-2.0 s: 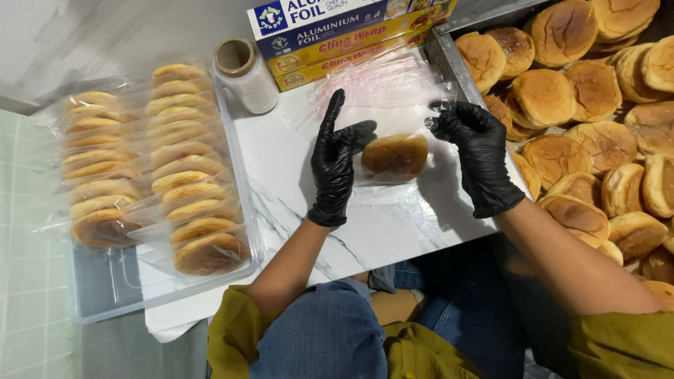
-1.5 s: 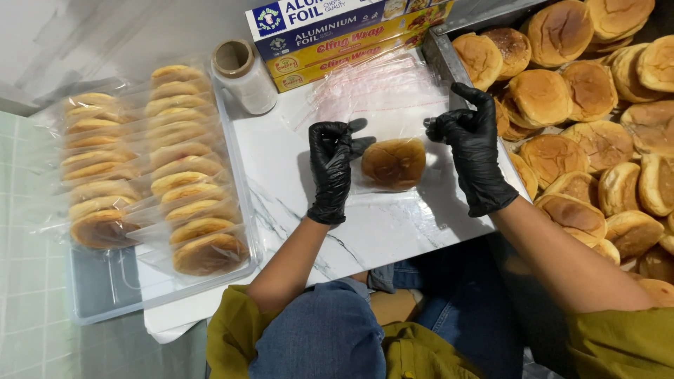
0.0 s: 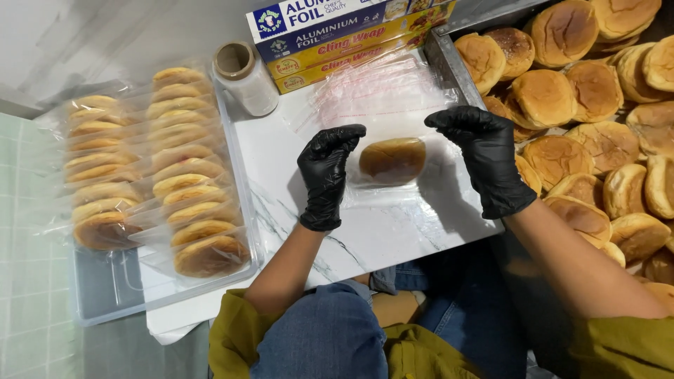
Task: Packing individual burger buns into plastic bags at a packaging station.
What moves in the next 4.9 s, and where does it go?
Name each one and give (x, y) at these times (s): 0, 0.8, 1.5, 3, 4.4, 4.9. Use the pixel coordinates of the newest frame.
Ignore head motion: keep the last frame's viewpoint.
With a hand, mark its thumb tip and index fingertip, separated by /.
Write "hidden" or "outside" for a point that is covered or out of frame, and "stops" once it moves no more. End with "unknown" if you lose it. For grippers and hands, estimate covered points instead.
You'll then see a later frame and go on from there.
burger bun in clear plastic bag: (392, 160) (389, 155) (392, 162) (384, 173) (394, 173) (394, 156)
left hand: (368, 133)/(356, 131) (364, 128)/(353, 126) (365, 130)/(355, 126) (339, 141)/(333, 141) (351, 140)/(350, 138) (366, 136)/(367, 112)
right hand: (432, 122)/(433, 112) (434, 121)/(435, 108) (432, 125)/(431, 106) (420, 126)/(412, 126) (404, 144)/(406, 140) (418, 121)/(417, 122)

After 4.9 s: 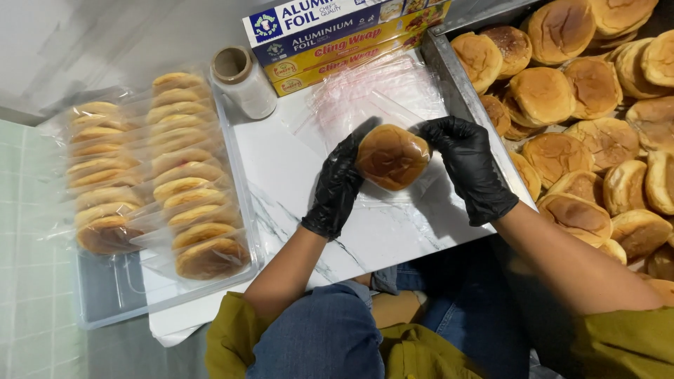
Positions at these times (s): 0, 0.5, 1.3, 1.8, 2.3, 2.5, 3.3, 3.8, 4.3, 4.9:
burger bun in clear plastic bag: (392, 157) (382, 159) (366, 156) (360, 155) (372, 163) (375, 167) (387, 178) (390, 180) (383, 174) (381, 173)
left hand: (363, 138)/(363, 114) (366, 160)/(373, 148) (360, 153)/(357, 141) (353, 151)/(352, 142) (365, 160)/(363, 147) (372, 163)/(372, 148) (392, 180)/(392, 160) (396, 183)/(397, 164) (382, 174)/(384, 156) (386, 166)/(386, 152)
right hand: (415, 122)/(414, 123) (411, 127)/(406, 129) (413, 114)/(406, 115) (401, 147)/(405, 139) (407, 148)/(411, 138) (404, 141)/(410, 127) (397, 131)/(404, 127) (410, 120)/(414, 117) (397, 133)/(403, 127) (401, 146)/(405, 136)

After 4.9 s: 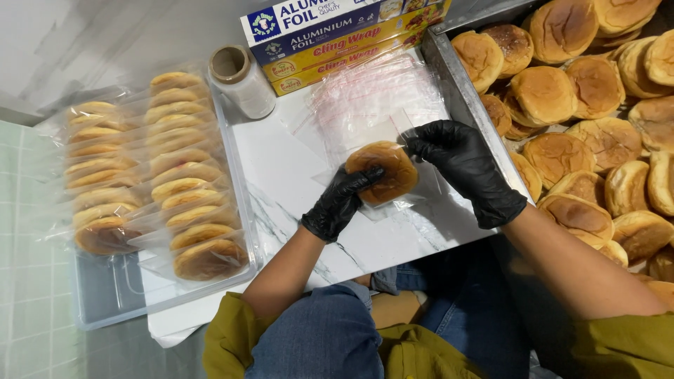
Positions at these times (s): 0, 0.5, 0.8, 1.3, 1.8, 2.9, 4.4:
burger bun in clear plastic bag: (381, 172) (376, 168) (376, 168) (385, 158) (388, 184) (390, 191) (92, 248)
left hand: (386, 165)/(386, 151) (379, 163)/(376, 147) (380, 165)/(378, 148) (355, 138)/(366, 121) (320, 134)/(335, 111) (373, 205)/(376, 150) (85, 270)/(46, 254)
right hand: (401, 144)/(405, 134) (392, 164)/(400, 125) (393, 173)/(400, 132) (388, 161)/(397, 124) (394, 183)/(394, 152) (405, 207)/(386, 166) (409, 183)/(380, 152)

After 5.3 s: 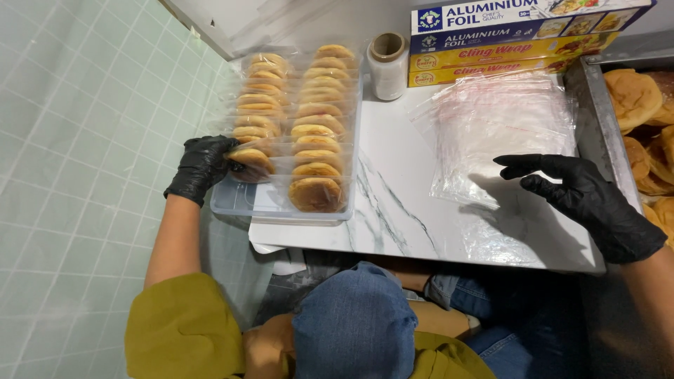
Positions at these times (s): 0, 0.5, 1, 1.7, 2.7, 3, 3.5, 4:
left hand: (226, 159)/(238, 146) (238, 171)/(240, 149) (251, 171)/(261, 148) (244, 177)/(255, 168) (236, 167)/(230, 143) (237, 163)/(228, 123) (494, 188)/(501, 155) (492, 164)/(498, 135)
right hand: (522, 179)/(500, 161) (520, 182)/(500, 163) (518, 184)/(498, 163) (517, 184)/(499, 162) (518, 186)/(501, 164) (525, 180)/(509, 160) (525, 182)/(519, 165) (549, 146)/(565, 122)

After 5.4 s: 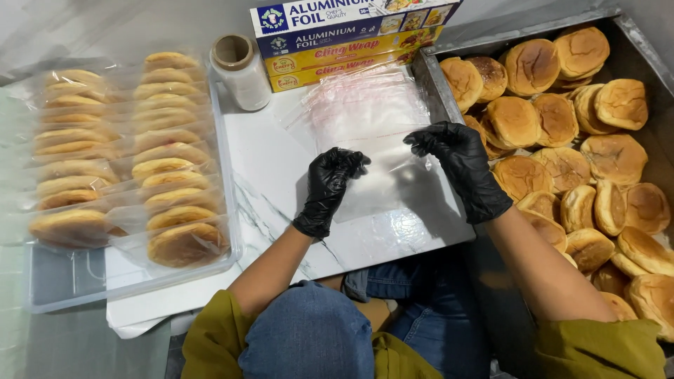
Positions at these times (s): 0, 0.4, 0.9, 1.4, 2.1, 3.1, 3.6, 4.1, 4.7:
empty clear plastic bag: (383, 168) (387, 165) (390, 157) (376, 159) (377, 163) (384, 174) (378, 175) (384, 183) (389, 158)
left hand: (365, 154)/(364, 154) (369, 158)/(361, 158) (349, 148)/(352, 147) (380, 173)/(339, 130) (353, 145)/(344, 135) (371, 152)/(365, 142) (339, 146)/(335, 143) (363, 232)/(379, 154) (364, 153)/(359, 141)
right hand: (411, 134)/(411, 128) (417, 125)/(420, 119) (393, 146)/(466, 77) (393, 148)/(406, 140) (386, 164)/(392, 147) (405, 131)/(406, 134) (427, 121)/(434, 110) (376, 179)/(386, 119) (413, 138)/(421, 98)

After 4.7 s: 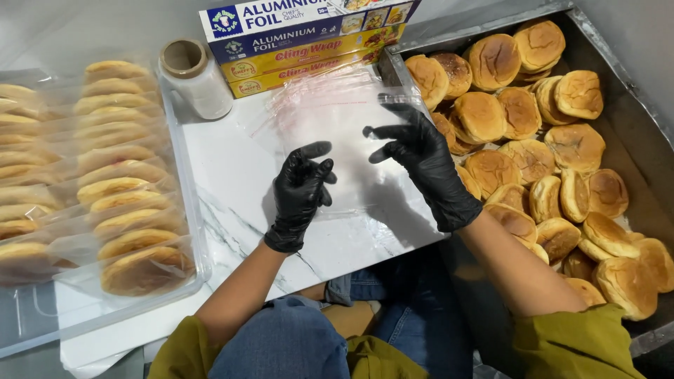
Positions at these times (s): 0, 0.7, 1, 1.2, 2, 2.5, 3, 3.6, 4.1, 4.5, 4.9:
empty clear plastic bag: (358, 163) (354, 189) (355, 200) (355, 199) (358, 192) (349, 186) (361, 179) (355, 189) (352, 196) (357, 194) (352, 201)
left hand: (333, 159)/(326, 147) (337, 162)/(328, 144) (338, 169)/(338, 155) (330, 170)/(330, 161) (337, 164)/(341, 158) (321, 152)/(322, 139) (331, 161)/(333, 156) (343, 177)/(343, 165) (329, 173)/(320, 170) (328, 173)/(321, 169) (332, 174)/(325, 166)
right hand: (381, 142)/(385, 101) (379, 133)/(379, 128) (376, 131)/(381, 127) (378, 134)/(379, 132) (387, 130)/(387, 135) (377, 149)/(378, 139) (398, 118)/(394, 119) (389, 134)/(383, 151) (390, 136)/(381, 150) (386, 137)/(383, 130) (548, 122)/(534, 116)

